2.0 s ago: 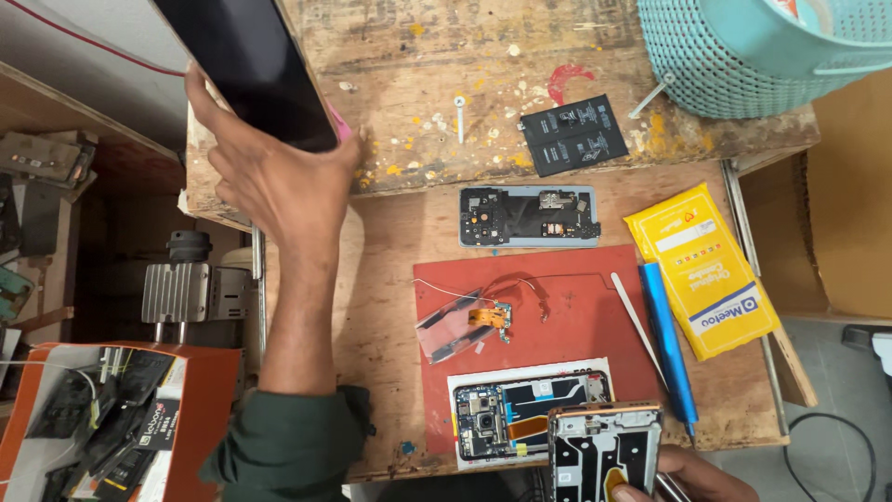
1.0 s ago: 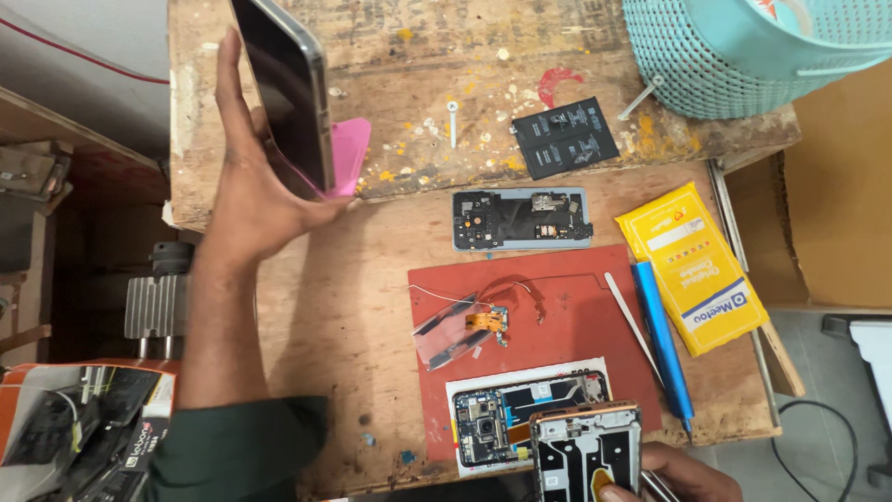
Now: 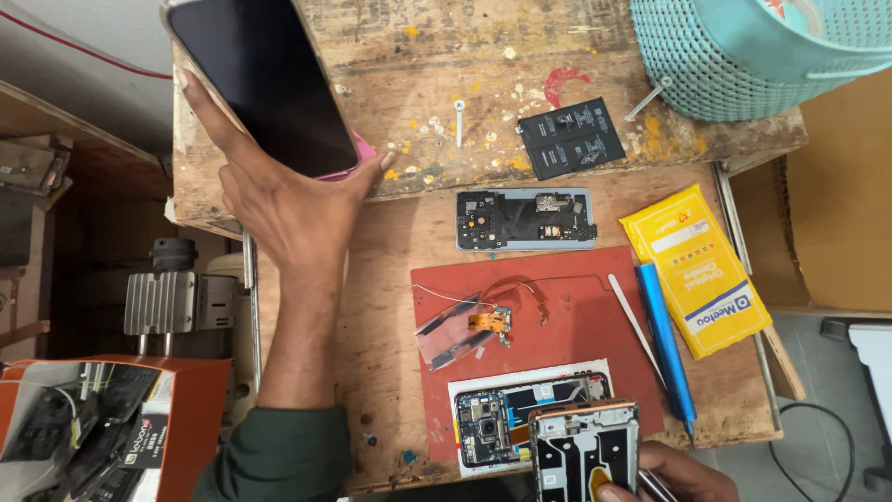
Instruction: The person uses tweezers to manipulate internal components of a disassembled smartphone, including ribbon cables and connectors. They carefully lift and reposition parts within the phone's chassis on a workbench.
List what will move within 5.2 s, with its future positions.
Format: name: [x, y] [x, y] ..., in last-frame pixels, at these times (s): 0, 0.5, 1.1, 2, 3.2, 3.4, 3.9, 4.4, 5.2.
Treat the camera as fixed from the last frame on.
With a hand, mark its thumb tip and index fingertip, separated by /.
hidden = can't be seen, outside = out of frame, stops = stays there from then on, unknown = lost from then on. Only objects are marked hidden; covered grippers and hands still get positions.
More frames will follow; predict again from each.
black smartphone in clear case: [265, 81] [276, 89] [271, 99] stops
pink phone stand: [357, 156] [361, 167] [340, 176] stops
silver phone frame with copper rim: [584, 460] [578, 460] [562, 455] outside outside outside outside outside outside
metal tweezers: [655, 485] [652, 486] [648, 485] outside outside outside outside outside outside
left hand: [365, 154]/[187, 96] [376, 160]/[190, 119] [452, 366]/[452, 334] outside/[537, 470] outside outside outside outside outside/[537, 466]
right hand: [606, 485]/[613, 464] [601, 486]/[604, 463] [589, 478]/[590, 448] outside outside outside outside outside outside

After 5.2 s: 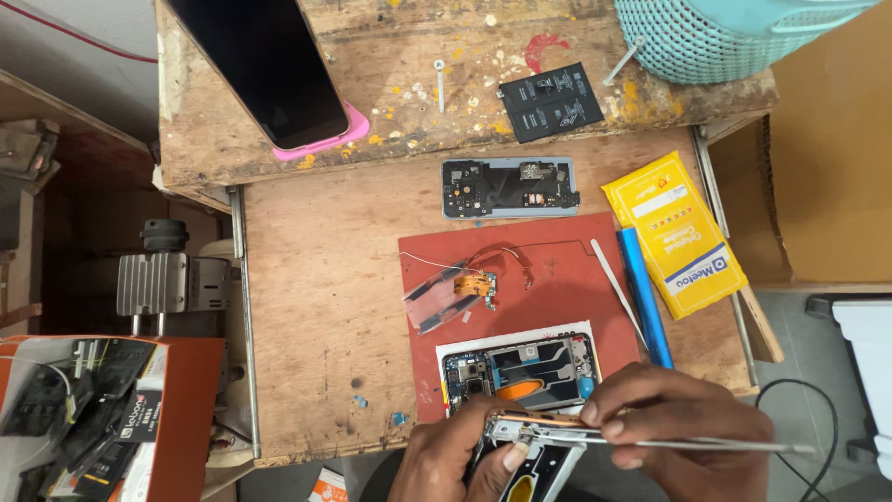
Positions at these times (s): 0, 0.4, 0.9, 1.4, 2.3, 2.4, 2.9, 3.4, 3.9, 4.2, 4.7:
silver phone frame with copper rim: [530, 469] [530, 466] [529, 466] [533, 463] [534, 464] [537, 468] [538, 460] [535, 460] [528, 457] [353, 383] [351, 357]
metal tweezers: [676, 443] [684, 461] [685, 442] [666, 424] [606, 454] [600, 457] [571, 473] [588, 463] [738, 405] [741, 387] [707, 384]
left hand: [525, 437]/[527, 404] [527, 440]/[527, 397] [524, 449]/[531, 402] [526, 438]/[532, 406] [531, 443]/[533, 403] [536, 450]/[531, 407] [536, 466]/[525, 392] [529, 457]/[523, 387] [508, 440]/[501, 381] [343, 360]/[335, 338] [360, 345]/[357, 312]
right hand: [609, 458]/[613, 431] [623, 475]/[620, 431] [608, 454]/[619, 426] [605, 441]/[605, 426] [664, 439]/[653, 420] [637, 440]/[630, 423] [550, 438]/[559, 410] [553, 436]/[576, 421] [666, 400]/[679, 398] [677, 395]/[686, 398] [653, 399]/[658, 397]

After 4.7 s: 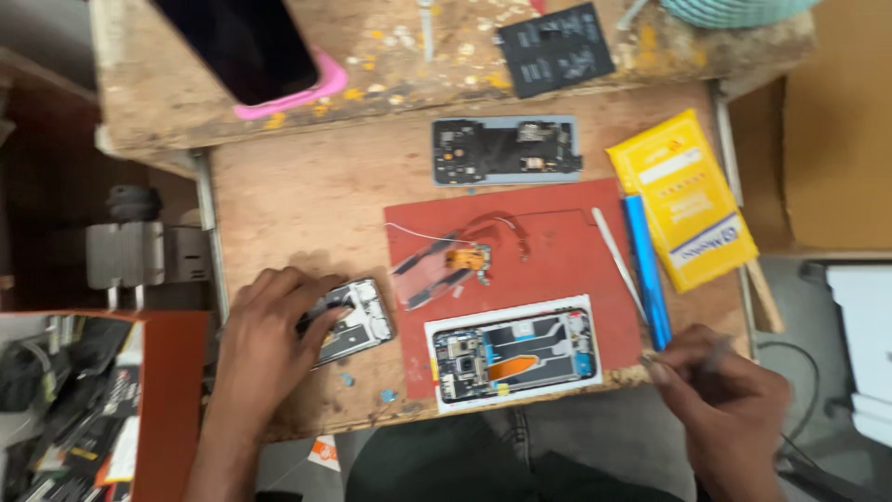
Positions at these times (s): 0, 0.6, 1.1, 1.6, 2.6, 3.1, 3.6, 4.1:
metal tweezers: [714, 360] [634, 340] [629, 354] [610, 351] [600, 346] [593, 344] [584, 337] [596, 349]
left hand: [344, 314]/[340, 279] [563, 410]/[561, 360] [576, 397]/[570, 336] [577, 397]/[568, 335] [575, 398]/[570, 340] [573, 401]/[566, 343] [575, 402]/[565, 342] [576, 399]/[567, 335]
right hand: [653, 373]/[660, 371] [605, 347]/[606, 345] [602, 359]/[608, 350] [602, 360]/[600, 339] [597, 354]/[592, 335] [607, 352]/[597, 331] [623, 355]/[593, 327] [619, 357]/[598, 338]

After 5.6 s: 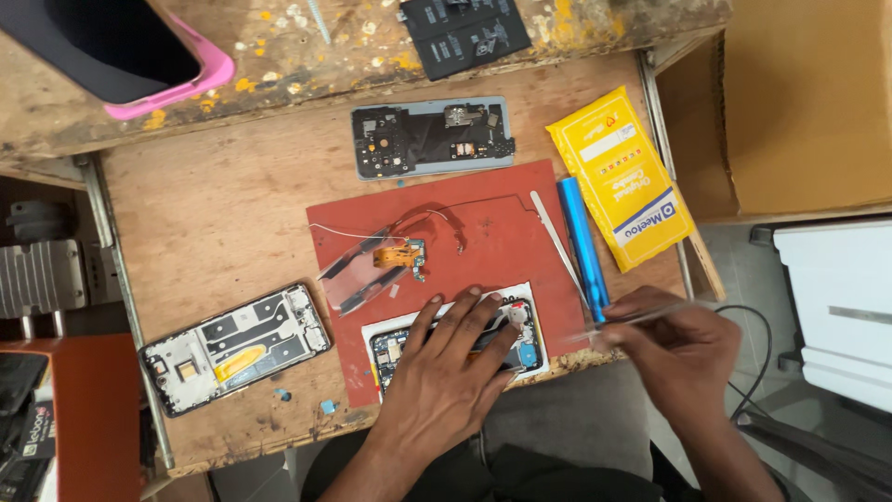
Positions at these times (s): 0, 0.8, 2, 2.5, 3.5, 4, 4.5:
metal tweezers: [641, 318] [609, 338] [538, 276] stops
small circuit board with orange ribbon cable: [401, 257] [401, 257] [404, 264] [423, 289] [522, 326] [513, 312] [514, 322]
left hand: [512, 381]/[511, 327] [511, 380]/[509, 327] [386, 267]/[373, 257] [418, 277]/[407, 284] [504, 345]/[504, 324] [491, 326]/[494, 309] [494, 333]/[496, 313]
right hand: [613, 324]/[615, 315] [569, 337]/[576, 329] [566, 303]/[576, 289] [579, 321]/[584, 304] [541, 349]/[549, 331] [536, 338]/[537, 320] [536, 348]/[533, 330]

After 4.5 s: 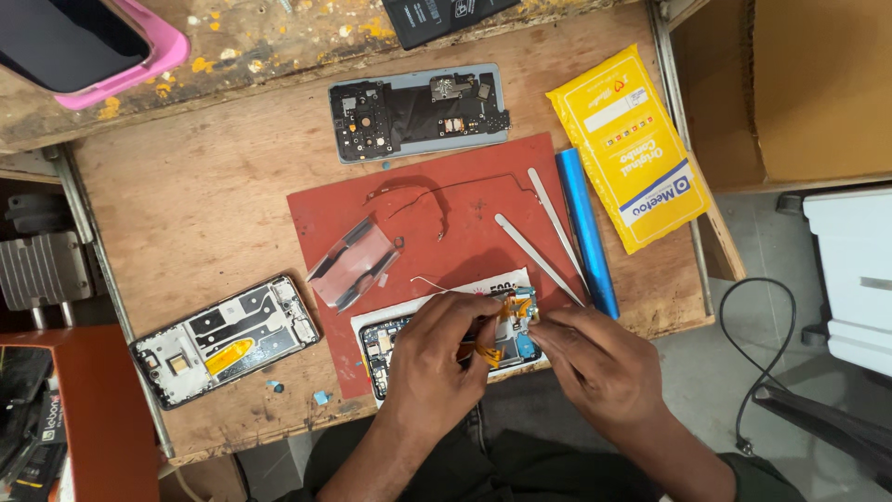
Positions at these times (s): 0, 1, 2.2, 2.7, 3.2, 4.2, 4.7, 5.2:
small circuit board with orange ribbon cable: [514, 312] [513, 315] [512, 325] [513, 329] [515, 328] [514, 340] [511, 328] [510, 325]
left hand: [493, 325]/[494, 305] [498, 334]/[494, 310] [496, 348]/[499, 316] [492, 350]/[495, 324] [502, 353]/[500, 322] [501, 329]/[510, 310] [494, 329]/[510, 307] [498, 316]/[511, 298]
right hand: [538, 339]/[535, 321] [538, 341]/[540, 324] [537, 349]/[541, 324] [537, 359]/[537, 337] [536, 354]/[540, 337] [534, 346]/[543, 333] [530, 346]/[532, 321] [529, 340]/[535, 325]

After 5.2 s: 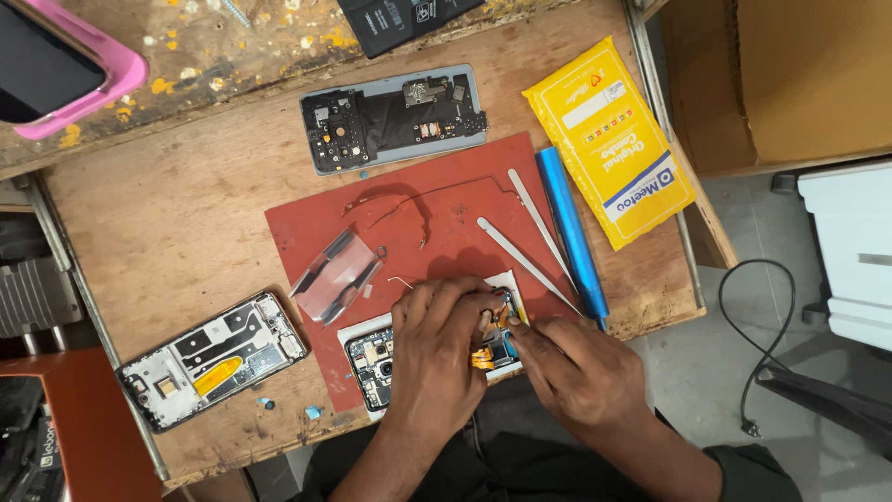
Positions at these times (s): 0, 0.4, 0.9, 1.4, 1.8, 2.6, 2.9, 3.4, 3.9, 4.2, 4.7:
left hand: [483, 321]/[494, 302] [481, 336]/[494, 297] [482, 349]/[488, 318] [497, 339]/[492, 293] [490, 342]/[493, 310] [491, 342]/[491, 325] [493, 338]/[494, 323] [496, 342]/[494, 319] [473, 360]/[501, 336] [492, 352]/[498, 339] [488, 342]/[482, 334]
right hand: [515, 344]/[521, 328] [517, 346]/[523, 329] [522, 342]/[525, 330] [519, 346]/[530, 342] [525, 340]/[539, 337] [528, 326]/[528, 310] [526, 326]/[524, 312] [521, 345]/[525, 331] [517, 352]/[529, 330] [515, 346]/[524, 310] [514, 341]/[524, 319]

